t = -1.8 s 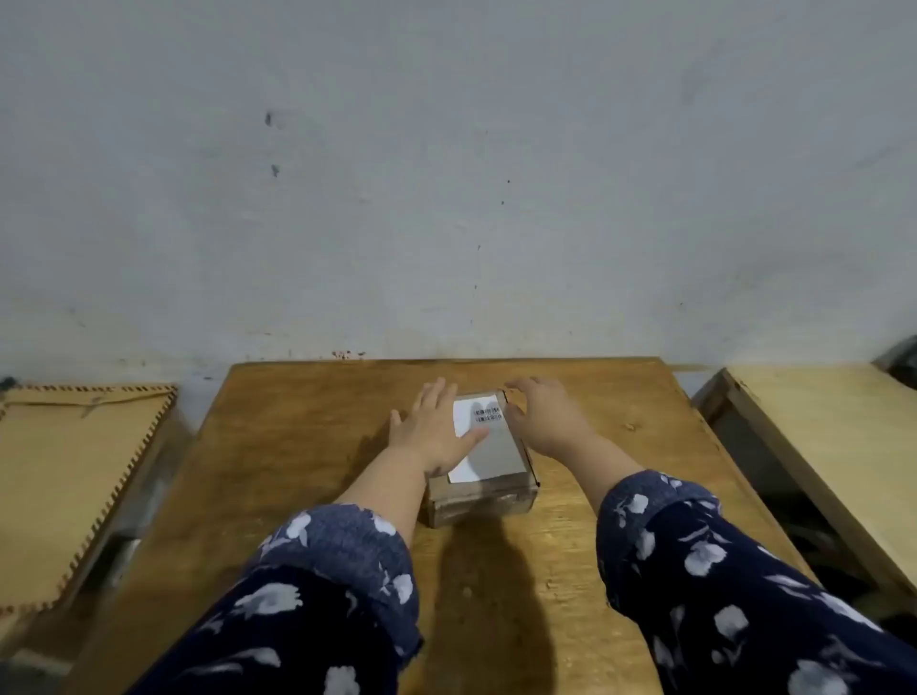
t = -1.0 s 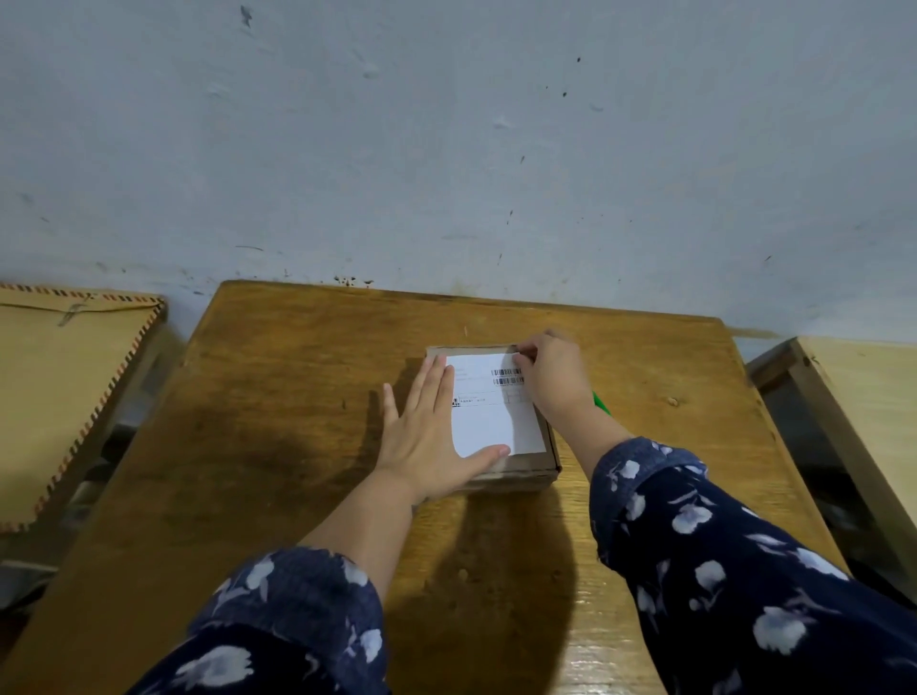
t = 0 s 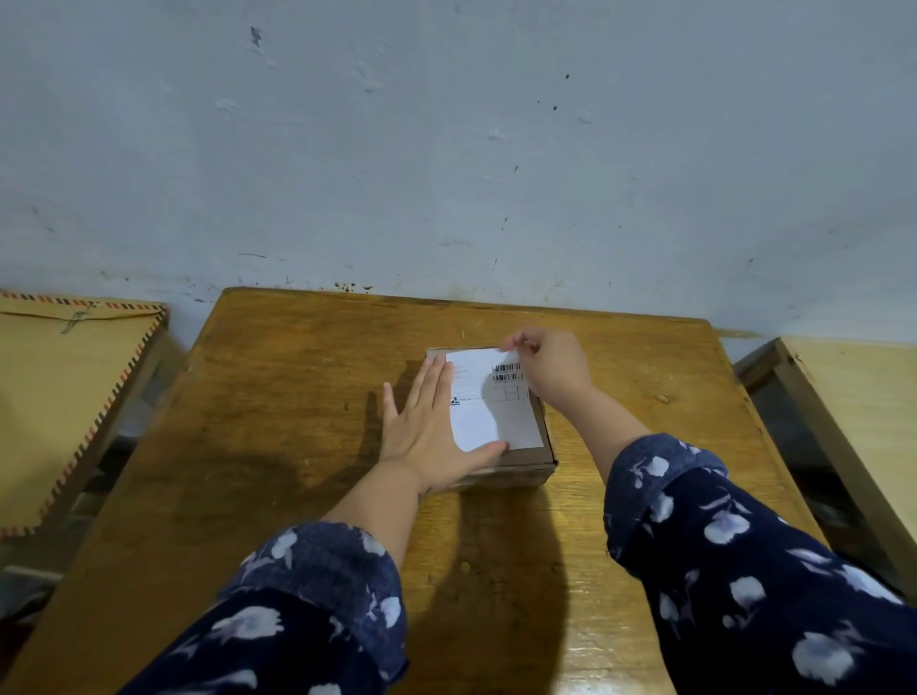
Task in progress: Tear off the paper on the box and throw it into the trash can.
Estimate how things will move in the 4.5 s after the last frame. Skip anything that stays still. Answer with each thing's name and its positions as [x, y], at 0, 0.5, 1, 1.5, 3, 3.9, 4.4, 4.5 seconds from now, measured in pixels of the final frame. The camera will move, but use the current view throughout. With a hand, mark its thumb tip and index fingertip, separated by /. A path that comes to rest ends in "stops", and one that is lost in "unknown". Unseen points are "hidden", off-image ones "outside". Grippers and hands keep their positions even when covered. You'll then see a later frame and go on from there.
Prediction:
white paper shipping label: [491, 400] [498, 409] [542, 391] [590, 522] outside outside outside outside
left hand: [508, 440]/[446, 355] [510, 443]/[449, 358] [507, 366]/[478, 324] [547, 393]/[568, 404] outside outside outside outside
right hand: [523, 343]/[500, 345] [505, 361]/[503, 370] [559, 344]/[556, 365] [622, 428]/[625, 456] outside outside outside outside

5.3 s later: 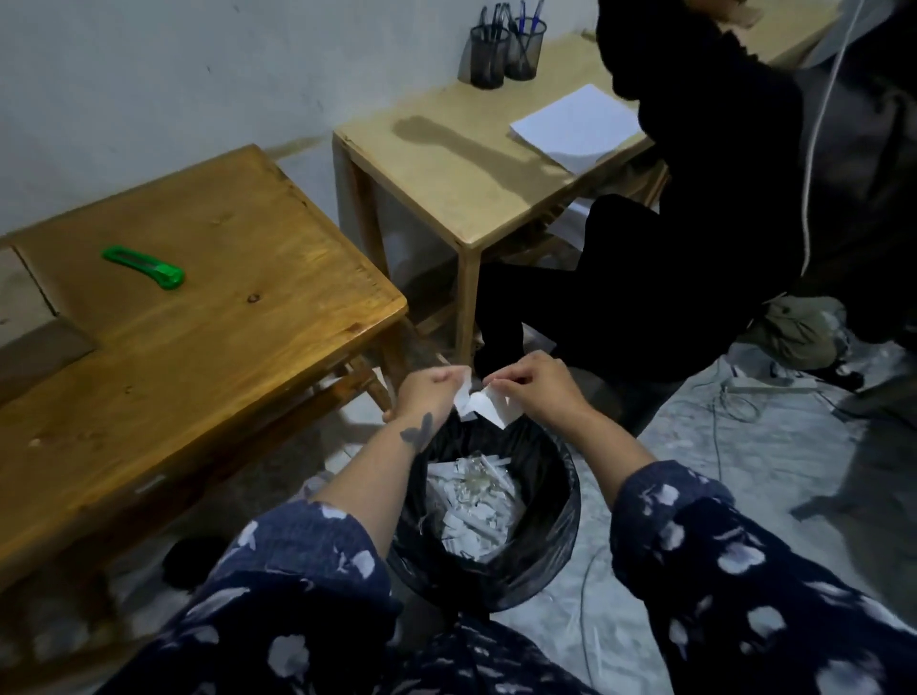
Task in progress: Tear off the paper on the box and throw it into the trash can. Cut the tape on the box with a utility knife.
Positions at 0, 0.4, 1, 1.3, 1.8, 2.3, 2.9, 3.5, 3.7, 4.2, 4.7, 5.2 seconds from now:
green utility knife: [145, 267] [145, 267] [145, 267] [145, 267] [145, 267] [135, 261] [36, 216] [11, 197] [11, 228] outside outside outside
left hand: [466, 368]/[482, 368] [474, 445]/[456, 424] [376, 378]/[375, 371] [198, 347]/[204, 336] outside outside outside outside outside outside stops
right hand: [488, 376]/[477, 384] [506, 445]/[503, 432] [407, 374]/[406, 368] [254, 341]/[256, 336] [100, 286]/[106, 274] [145, 278]/[161, 251] [18, 232]/[21, 209] [1, 195]/[8, 195] outside/[8, 221] outside outside outside

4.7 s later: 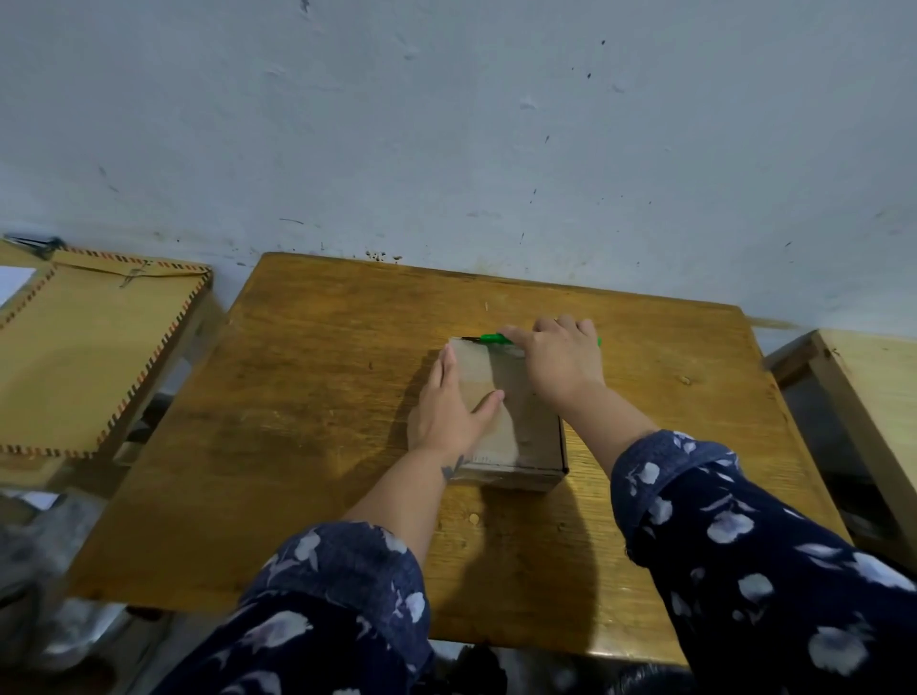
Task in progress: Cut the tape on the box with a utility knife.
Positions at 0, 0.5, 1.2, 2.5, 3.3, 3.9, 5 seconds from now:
green utility knife: [504, 338] [498, 338] [546, 341] [576, 401] [491, 457] [537, 462] [677, 455]
left hand: [500, 386]/[445, 339] [498, 388]/[443, 338] [498, 388]/[443, 340] [492, 417]/[462, 351] [467, 474]/[457, 384] [463, 474]/[458, 385] [508, 422]/[485, 361]
right hand: [530, 338]/[501, 311] [526, 339]/[497, 311] [572, 338]/[539, 313] [590, 404]/[574, 377] [526, 464]/[493, 426] [586, 466]/[538, 422] [661, 455]/[689, 439]

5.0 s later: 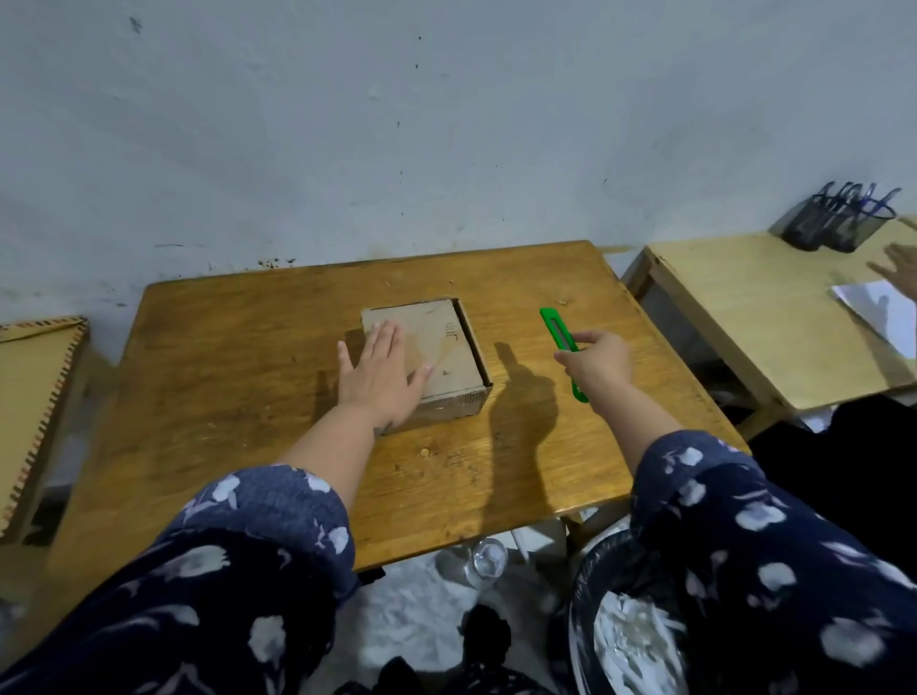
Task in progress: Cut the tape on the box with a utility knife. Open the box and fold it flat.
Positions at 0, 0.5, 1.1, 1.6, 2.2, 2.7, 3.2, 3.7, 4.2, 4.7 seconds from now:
brown cardboard box: [426, 357] [426, 357] [426, 357] [426, 361] [414, 362] [414, 361] [411, 352] [405, 370] [409, 373] [404, 351]
green utility knife: [565, 348] [549, 315] [553, 323] stops
left hand: [430, 358]/[398, 318] [466, 341]/[424, 306] [464, 339]/[426, 305] [448, 347]/[415, 310] [427, 349]/[391, 312] [428, 348]/[392, 310] [418, 343]/[388, 296] [380, 357]/[338, 328] [360, 392]/[341, 341] [364, 379]/[330, 321]
right hand: [552, 349]/[570, 334] [541, 320]/[555, 313] [504, 325]/[504, 312] [485, 353]/[491, 337] [494, 343]/[491, 308] [478, 319]/[474, 286] [473, 313]/[467, 311] [462, 388]/[473, 338] [456, 313]/[450, 304] [445, 250]/[441, 238]

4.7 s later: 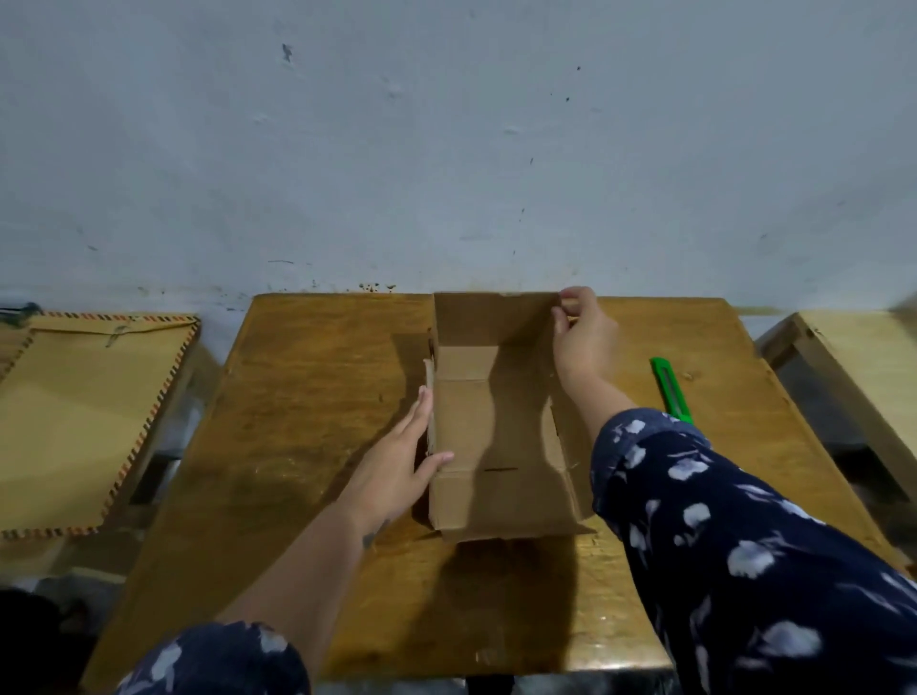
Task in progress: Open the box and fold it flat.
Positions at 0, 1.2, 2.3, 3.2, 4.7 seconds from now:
brown cardboard box: [502, 418] [497, 437] [481, 447] [477, 426] [468, 478]
left hand: [454, 447]/[427, 376] [400, 465]/[377, 411] [466, 436]/[426, 381] [451, 441]/[400, 386] [439, 356]/[438, 351]
right hand: [564, 308]/[562, 293] [464, 484]/[473, 434] [538, 369]/[548, 347] [565, 315]/[577, 292] [549, 404]/[544, 391]

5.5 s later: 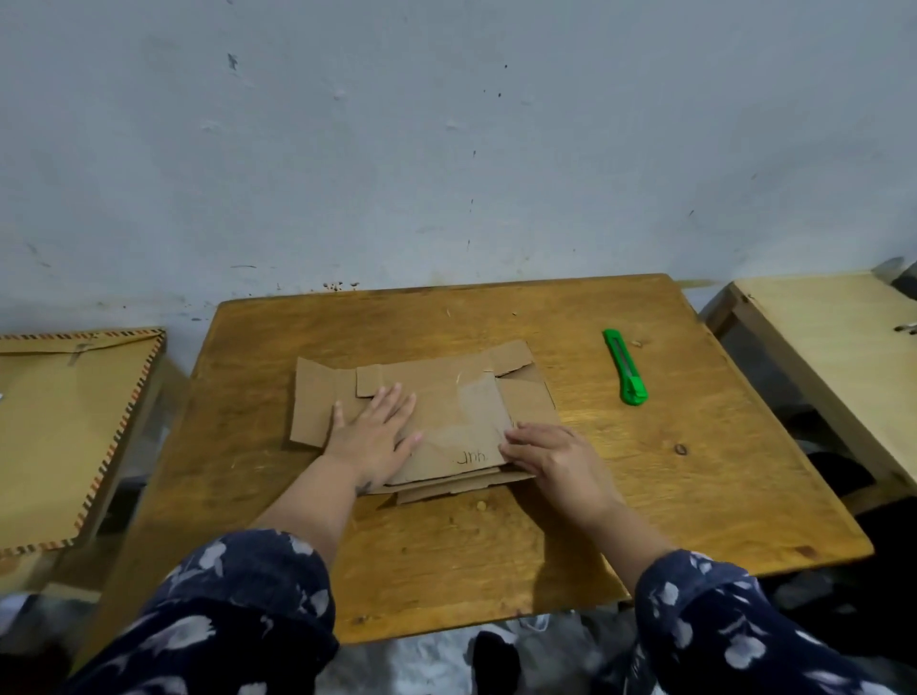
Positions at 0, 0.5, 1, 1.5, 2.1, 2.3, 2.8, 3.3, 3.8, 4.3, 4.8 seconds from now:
brown cardboard box: [434, 421] [430, 388] [428, 383] [413, 381] [409, 388] [408, 391] [398, 391] [424, 384] [441, 379] [446, 378] [444, 386]
left hand: [421, 430]/[413, 390] [402, 396]/[412, 366] [422, 400]/[400, 360] [423, 400]/[402, 360] [402, 392]/[394, 364] [349, 384]/[324, 350] [332, 410]/[293, 359] [355, 369]/[351, 345] [453, 369]/[439, 341] [440, 397]/[440, 352] [387, 371]/[371, 346]
right hand: [522, 474]/[505, 451] [503, 429]/[495, 401] [519, 352]/[534, 326] [461, 350]/[485, 317] [439, 377]/[454, 345] [439, 376]/[454, 344] [454, 371]/[459, 338] [473, 357]/[478, 328] [483, 352]/[488, 327] [463, 370]/[472, 338] [460, 377]/[467, 342]

